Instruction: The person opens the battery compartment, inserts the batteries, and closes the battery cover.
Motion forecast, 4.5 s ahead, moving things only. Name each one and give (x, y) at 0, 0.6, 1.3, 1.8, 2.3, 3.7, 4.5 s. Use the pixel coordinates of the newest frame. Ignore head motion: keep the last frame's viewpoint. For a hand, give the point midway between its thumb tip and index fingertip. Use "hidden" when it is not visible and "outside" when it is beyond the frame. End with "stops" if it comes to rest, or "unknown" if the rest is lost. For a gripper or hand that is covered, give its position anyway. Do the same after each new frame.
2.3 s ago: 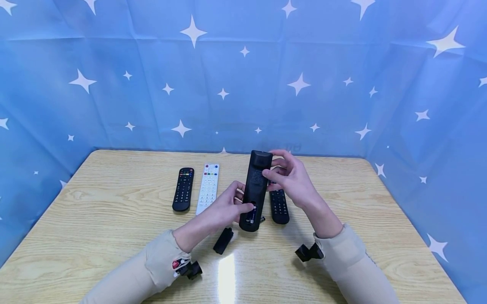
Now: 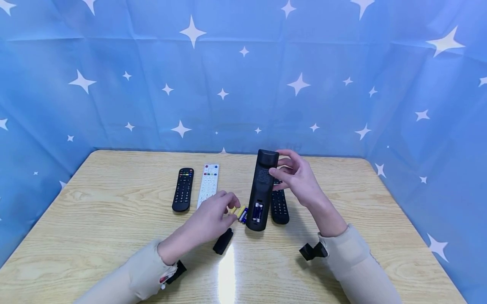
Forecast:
rectangular black battery cover: (223, 241) (223, 241) (224, 242) (224, 242) (226, 239) (243, 221) (252, 213)
left hand: (243, 213) (235, 229) (234, 236) (236, 237) (238, 233) (254, 215) (261, 210)

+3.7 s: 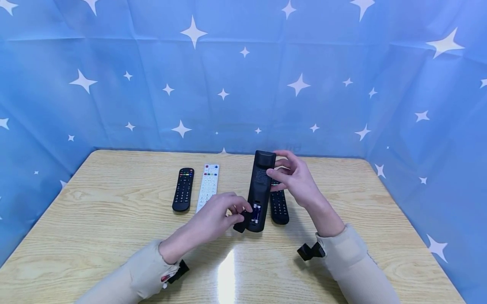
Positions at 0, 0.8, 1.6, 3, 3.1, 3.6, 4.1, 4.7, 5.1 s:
rectangular black battery cover: (243, 220) (253, 213) (253, 213) (252, 215) (252, 215) (252, 215) (253, 214) (252, 212) (250, 211)
left hand: (254, 215) (261, 210) (260, 209) (254, 201) (254, 202) (255, 203) (255, 202) (259, 200) (261, 202)

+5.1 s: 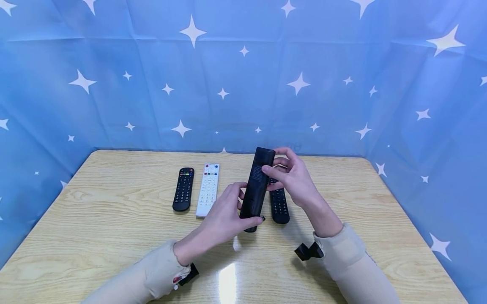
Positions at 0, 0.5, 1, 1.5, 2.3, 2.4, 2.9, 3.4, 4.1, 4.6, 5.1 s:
large black remote control: (257, 189) (256, 187) (255, 186) (257, 187) (271, 189) (273, 188) (286, 190) (296, 193) (303, 197) stops
left hand: (261, 201) (259, 198) (261, 200) (263, 203) (263, 207) (263, 208) (261, 215) (258, 218) stops
right hand: (273, 161) (271, 160) (270, 161) (270, 161) (276, 162) (278, 162) (287, 165) (295, 170) (298, 176) (297, 177) (294, 174)

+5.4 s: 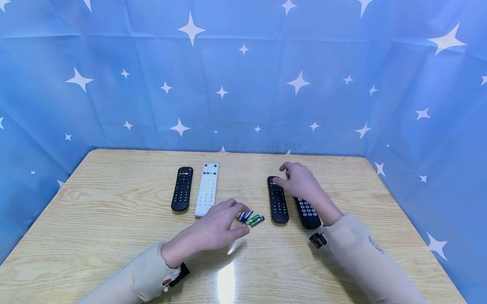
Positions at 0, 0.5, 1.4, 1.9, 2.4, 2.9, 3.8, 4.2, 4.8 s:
small rounded black remote control: (278, 200) (277, 200) (278, 200) (275, 197) (272, 196) (266, 193) (258, 186) (257, 185) (253, 188)
left hand: (255, 221) (255, 222) (255, 225) (255, 225) (257, 224) (261, 217) (264, 205) (263, 204) (259, 208)
right hand: (283, 175) (277, 179) (276, 182) (273, 176) (270, 175) (268, 170) (264, 164) stops

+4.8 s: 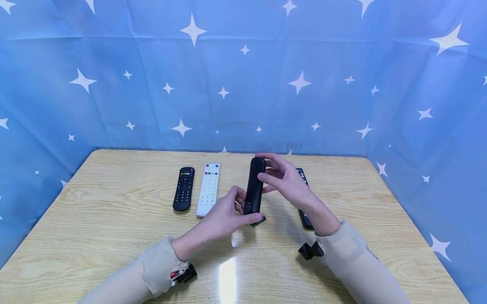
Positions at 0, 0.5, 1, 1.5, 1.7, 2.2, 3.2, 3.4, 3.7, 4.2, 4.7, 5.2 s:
small rounded black remote control: (254, 187) (253, 187) (251, 189) (248, 190) (245, 191) (244, 191) (254, 186) (254, 186) (255, 186) stops
left hand: (260, 208) (257, 208) (254, 197) (251, 199) (252, 197) (251, 196) (257, 191) (259, 194) (260, 198) (258, 200) (258, 202) (259, 207)
right hand: (263, 165) (264, 164) (264, 167) (259, 173) (257, 175) (255, 176) (269, 165) stops

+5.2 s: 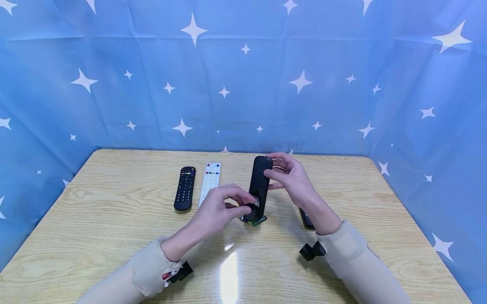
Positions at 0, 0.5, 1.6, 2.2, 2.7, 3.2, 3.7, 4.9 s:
ribbed rounded black battery cover: (250, 211) (238, 225) (227, 243) stops
left hand: (260, 207) (248, 220) (235, 234) (237, 218) (241, 209) (244, 209) (243, 211) (247, 204)

